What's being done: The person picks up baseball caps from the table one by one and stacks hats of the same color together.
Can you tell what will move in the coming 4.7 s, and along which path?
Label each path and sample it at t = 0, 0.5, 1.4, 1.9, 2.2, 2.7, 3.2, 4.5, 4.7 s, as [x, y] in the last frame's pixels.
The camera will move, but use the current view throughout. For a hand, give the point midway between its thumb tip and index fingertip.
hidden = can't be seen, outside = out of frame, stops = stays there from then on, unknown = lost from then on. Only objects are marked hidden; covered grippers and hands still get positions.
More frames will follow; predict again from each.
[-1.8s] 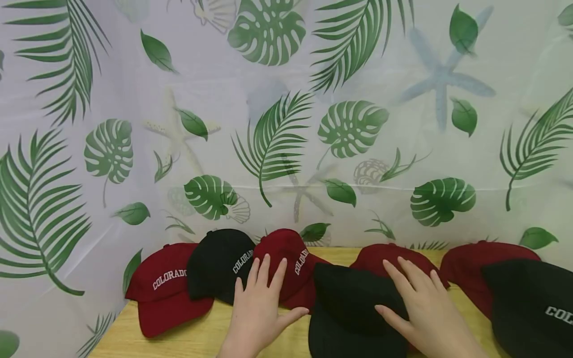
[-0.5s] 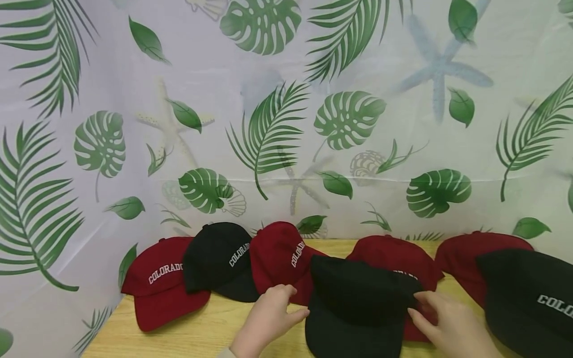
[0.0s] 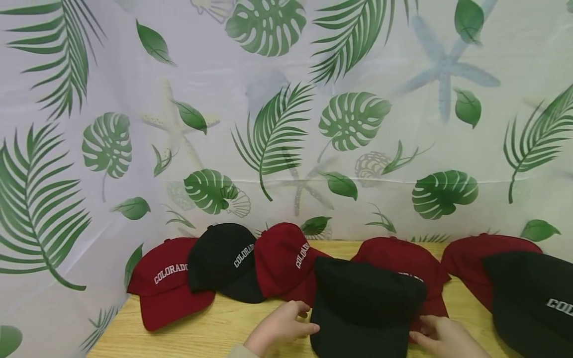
black baseball cap: [364, 306] [365, 307] [365, 308] [358, 307] [340, 311] [317, 313] [295, 318] [301, 324] [301, 324]
left hand: [320, 309] [322, 304] [323, 312] [315, 314] [301, 319] [282, 320] [262, 328] [257, 304] [250, 283]
right hand: [409, 318] [405, 315] [407, 312] [401, 314] [382, 319] [366, 323] [366, 333] [362, 341] [361, 342]

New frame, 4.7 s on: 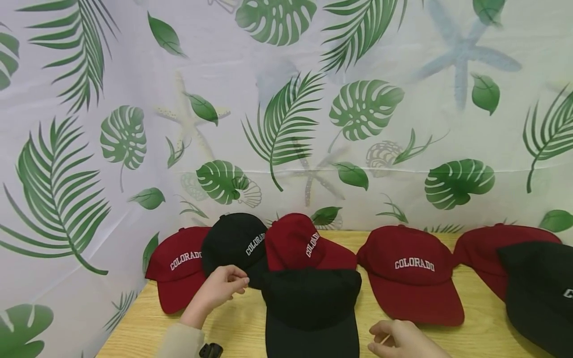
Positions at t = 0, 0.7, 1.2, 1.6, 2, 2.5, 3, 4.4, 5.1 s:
black Colorado baseball cap: [235, 246] [235, 246] [235, 246] [235, 246] [235, 246] [240, 247] [240, 245] [289, 252] hidden
left hand: [261, 272] [276, 241] [281, 240] [281, 237] [260, 231] [221, 231] [230, 221] [252, 197] [284, 234]

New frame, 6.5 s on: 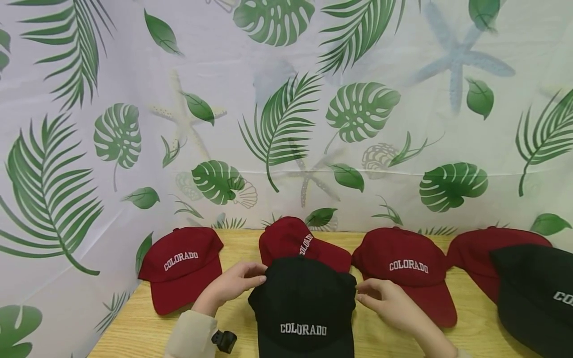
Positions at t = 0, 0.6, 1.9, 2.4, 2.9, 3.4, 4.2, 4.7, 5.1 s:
left hand: [279, 267] [270, 289] [270, 286] [277, 320] [285, 316] [284, 313] [274, 317] stops
right hand: [357, 285] [353, 291] [360, 285] [358, 319] [355, 321] [352, 319] [343, 324] [341, 323] [340, 319]

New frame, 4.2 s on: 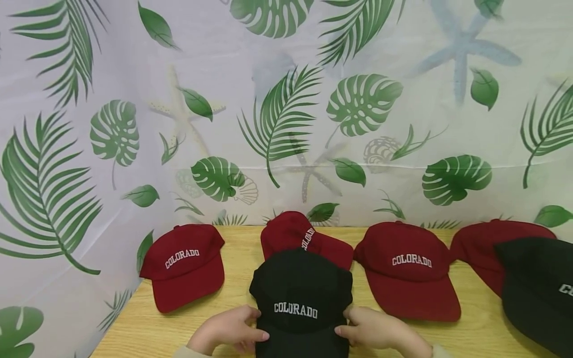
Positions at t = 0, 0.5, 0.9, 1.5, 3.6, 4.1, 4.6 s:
right hand: [346, 320] [344, 319] [343, 315] [389, 295] unknown

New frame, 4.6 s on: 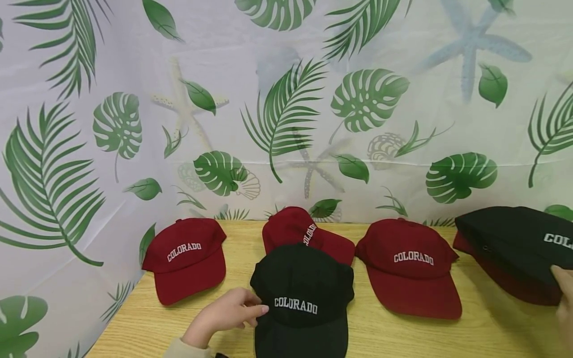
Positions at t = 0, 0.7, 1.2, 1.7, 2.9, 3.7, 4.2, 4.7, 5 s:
black Colorado baseball cap: hidden [439, 232] [386, 232] [354, 243] [325, 249] [306, 266] [303, 273] [303, 293] [303, 297]
left hand: [278, 299] [302, 278] [323, 271] [329, 262] [300, 251] [273, 262] [273, 275] [270, 289] [271, 296]

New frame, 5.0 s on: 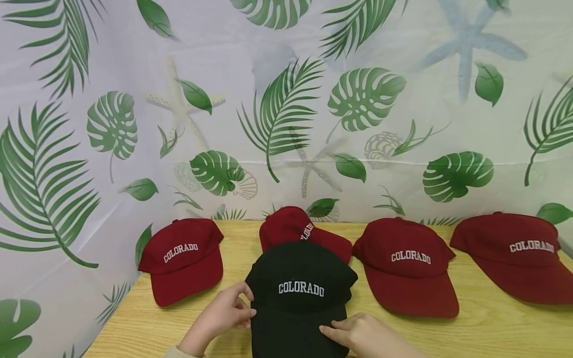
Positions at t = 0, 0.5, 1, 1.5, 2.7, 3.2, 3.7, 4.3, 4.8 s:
black Colorado baseball cap: [300, 297] [300, 300] [300, 300] [301, 300] [275, 299] stops
left hand: [268, 296] [270, 308] [269, 304] [271, 302] [248, 300] [247, 300] [251, 295] [275, 295] [303, 294]
right hand: [331, 332] [328, 340] [351, 308] [346, 322] [321, 318] [321, 317] [334, 298] [382, 286] [409, 294]

